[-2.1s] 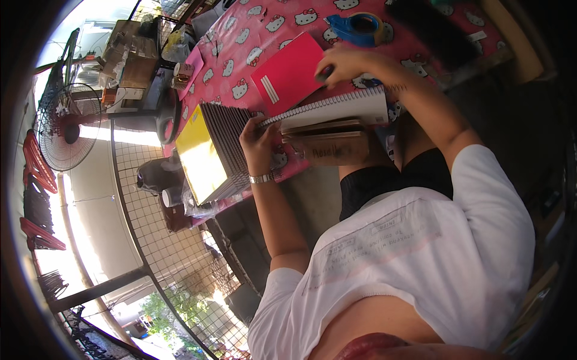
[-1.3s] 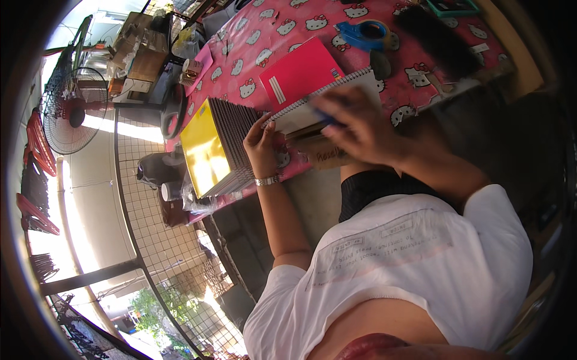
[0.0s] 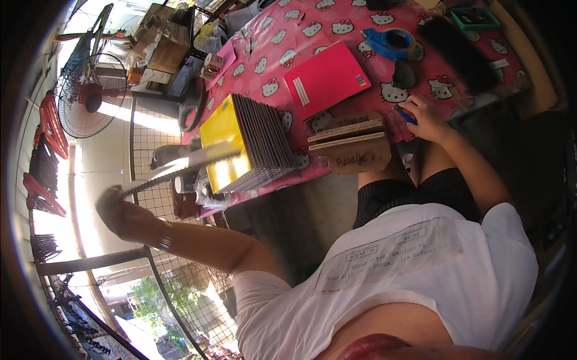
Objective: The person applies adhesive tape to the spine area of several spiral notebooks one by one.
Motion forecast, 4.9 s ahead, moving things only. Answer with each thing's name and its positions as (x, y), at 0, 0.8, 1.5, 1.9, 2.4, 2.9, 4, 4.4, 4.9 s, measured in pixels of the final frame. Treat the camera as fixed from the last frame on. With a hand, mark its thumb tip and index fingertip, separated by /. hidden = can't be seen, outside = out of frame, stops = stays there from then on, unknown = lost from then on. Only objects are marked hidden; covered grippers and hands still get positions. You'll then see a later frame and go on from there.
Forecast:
white spiral notebook: (185, 167) (224, 142) (228, 139) stops
pink notebook: (326, 79) (323, 80) (349, 101) (377, 111) (358, 116) (353, 115) (346, 121) stops
blue-handled pliers: (406, 114) (422, 113) stops
black spiral coil: hidden hidden hidden hidden hidden (408, 99) (405, 116) (404, 123) (407, 118)
left hand: (112, 197)/(116, 190) (219, 153)/(211, 144) (320, 102)/(319, 70) (360, 116)/(358, 103) (382, 114)/(365, 107) (382, 109)/(371, 99) (370, 120)/(374, 109) (373, 130)/(377, 118) (378, 119)/(375, 112)
right hand: (410, 122)/(402, 104) (349, 81)/(360, 70) (366, 110)/(372, 102) (369, 138)/(383, 99) (430, 46)/(430, 40) (396, 100)/(391, 90) (399, 109)/(381, 103) (400, 125)/(386, 123) (398, 121)/(381, 108)

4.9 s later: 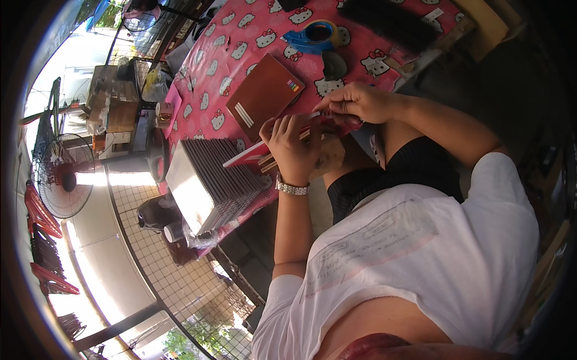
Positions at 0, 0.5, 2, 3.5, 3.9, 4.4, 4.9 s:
pink notebook: (265, 149) (264, 148) (267, 151) (291, 140) (289, 141) (289, 141) (304, 138)
dark green rubber pad: (334, 65) (334, 65) (324, 110) (279, 127) (277, 129) (266, 132) (278, 130)
black spiral coil: (343, 112) (335, 113) (352, 110) (330, 117) (323, 120) (313, 123) (323, 126)
left hand: (314, 123)/(309, 117) (316, 122)/(312, 112) (318, 135)/(301, 132) (287, 145)/(269, 143) (287, 145)/(268, 144) (277, 148)/(254, 145) (285, 149)/(268, 147)
right hand: (334, 117)/(313, 111) (325, 117)/(317, 105) (325, 121)/(315, 120) (282, 138)/(281, 131) (280, 141)/(279, 137) (266, 140)/(266, 139) (271, 136)/(267, 144)

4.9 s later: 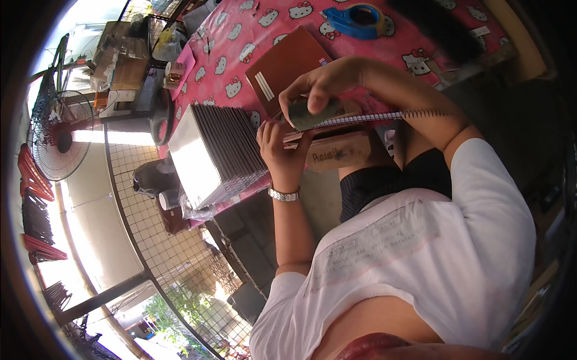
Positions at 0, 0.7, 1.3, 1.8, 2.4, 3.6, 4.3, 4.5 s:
pink notebook: (334, 123) (335, 121) (332, 121) (328, 112) (314, 107) (187, 168) (191, 158) (191, 162)
dark green rubber pad: (314, 112) (294, 118) (288, 119) (400, 42) stops
blue-handled pliers: (399, 98) (399, 98) (399, 98) (399, 98) (335, 115) (380, 86) stops
black spiral coil: (365, 118) (358, 114) (348, 113) (325, 96) (314, 89) (205, 156) (206, 144) (203, 147)
left hand: (310, 131)/(292, 126) (289, 135)/(280, 126) (281, 134)/(272, 127) (262, 126)/(266, 130) (273, 118)/(269, 118) (182, 202)/(181, 202) (191, 194)/(192, 193) (189, 198)/(189, 197)
right hand: (307, 117)/(295, 123) (296, 126)/(286, 125) (293, 130)/(288, 129) (388, 63)/(392, 38) (333, 141)/(324, 100) (338, 64)/(340, 52) (320, 57)/(330, 45) (316, 59)/(323, 45)

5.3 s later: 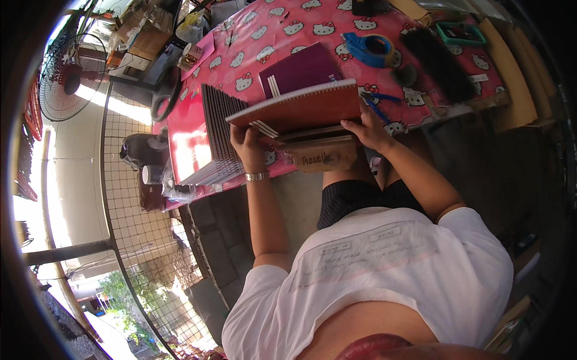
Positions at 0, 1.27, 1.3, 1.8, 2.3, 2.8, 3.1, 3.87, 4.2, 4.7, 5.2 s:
brown notebook: (302, 110) (291, 129) (291, 128) (292, 130) (290, 128) (290, 127) (283, 127) (274, 138) (269, 141) (267, 139) (273, 134)
dark green rubber pad: (406, 76) (406, 76) (406, 76) (406, 76) (406, 76) (406, 76) hidden hidden hidden (373, 90) (370, 107)
black spiral coil: hidden hidden hidden (391, 101) (380, 104) (383, 98) (389, 98) (382, 113) (380, 116) stops
left hand: (253, 126)/(248, 116) (350, 110)/(337, 109) (350, 110)/(339, 109) (350, 122)/(345, 108) (345, 111)/(343, 103) (348, 108)/(348, 92) (355, 109)/(349, 100) (361, 120)/(359, 108) (362, 122)/(359, 114) (364, 126)/(357, 117) (354, 123)/(342, 105)
right hand: (341, 121)/(345, 108) (412, 50)/(408, 44) (411, 50)/(404, 41) (369, 101)/(362, 95) (380, 98)/(357, 93) (366, 97)/(354, 83) (372, 99)/(359, 85) (391, 80)/(394, 63) (398, 80)/(395, 64) (382, 84)/(366, 78) (391, 109)/(361, 100)

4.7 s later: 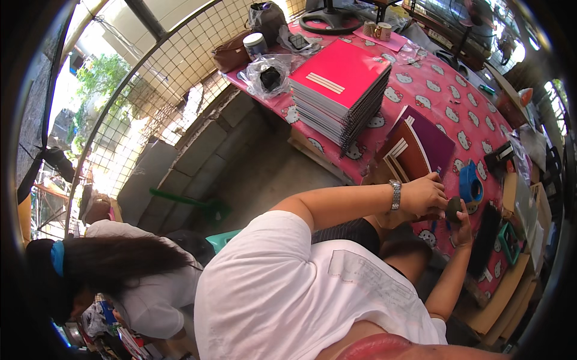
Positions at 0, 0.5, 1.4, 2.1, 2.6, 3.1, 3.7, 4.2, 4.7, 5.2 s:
brown notebook: (413, 157) (411, 159) (412, 159) (410, 158) (420, 181) (420, 186) (417, 184) (418, 184) (417, 193) (416, 190)
dark green rubber pad: (453, 210) (457, 219) (455, 209) (446, 201) (448, 192) (433, 178) (424, 163) (425, 162) (425, 180) (419, 166)
black spiral coil: (449, 229) (450, 231) (449, 222) (451, 227) (456, 234) (445, 217) (440, 216) (440, 207) (440, 207) (434, 201)
left hand: (437, 220)/(441, 212) (431, 212)/(441, 196) (433, 210)/(440, 197) (432, 212)/(436, 190) (419, 188)/(423, 166) (418, 186)/(420, 169) (407, 171)/(410, 152) (402, 163)/(407, 147) (402, 168)/(405, 153) (401, 167)/(405, 152)
right hand: (460, 214)/(455, 199) (462, 233)/(452, 208) (453, 219)/(446, 203) (450, 213)/(446, 196) (461, 207)/(448, 185) (445, 195)/(433, 176) (436, 171)/(423, 159) (435, 180)/(422, 154) (438, 200)/(426, 170) (433, 183)/(421, 159)

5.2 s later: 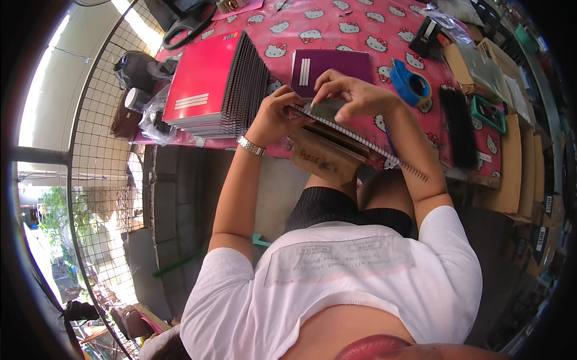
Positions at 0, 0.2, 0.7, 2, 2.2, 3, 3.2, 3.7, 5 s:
brown notebook: (343, 134) (344, 131) (348, 128) (360, 121) (357, 121) (115, 95) (215, 72) (203, 77) (186, 83)
dark green rubber pad: (329, 109) (325, 101) (421, 125) (422, 132) stops
blue-handled pliers: (392, 140) (392, 140) (392, 140) (305, 125) (307, 132) (384, 134) (390, 137) hidden hidden
black spiral coil: (362, 140) (358, 134) (358, 120) (354, 97) (352, 94) (168, 82) (237, 68) (229, 72) hidden
left hand: (311, 122)/(304, 106) (309, 120)/(303, 103) (300, 102)/(301, 98) (296, 102)/(298, 95) (293, 101)/(296, 96) (182, 4)/(187, 2) (209, 49)/(208, 32) (184, 84)/(178, 73) (255, 59)/(268, 31)
right hand: (347, 124)/(321, 105) (335, 116)/(318, 98) (413, 132)/(423, 119) (301, 136)/(308, 113) (306, 122)/(297, 116) (381, 115)/(386, 97) (371, 91)/(377, 80) (357, 83)/(371, 82) (361, 81)/(375, 76)

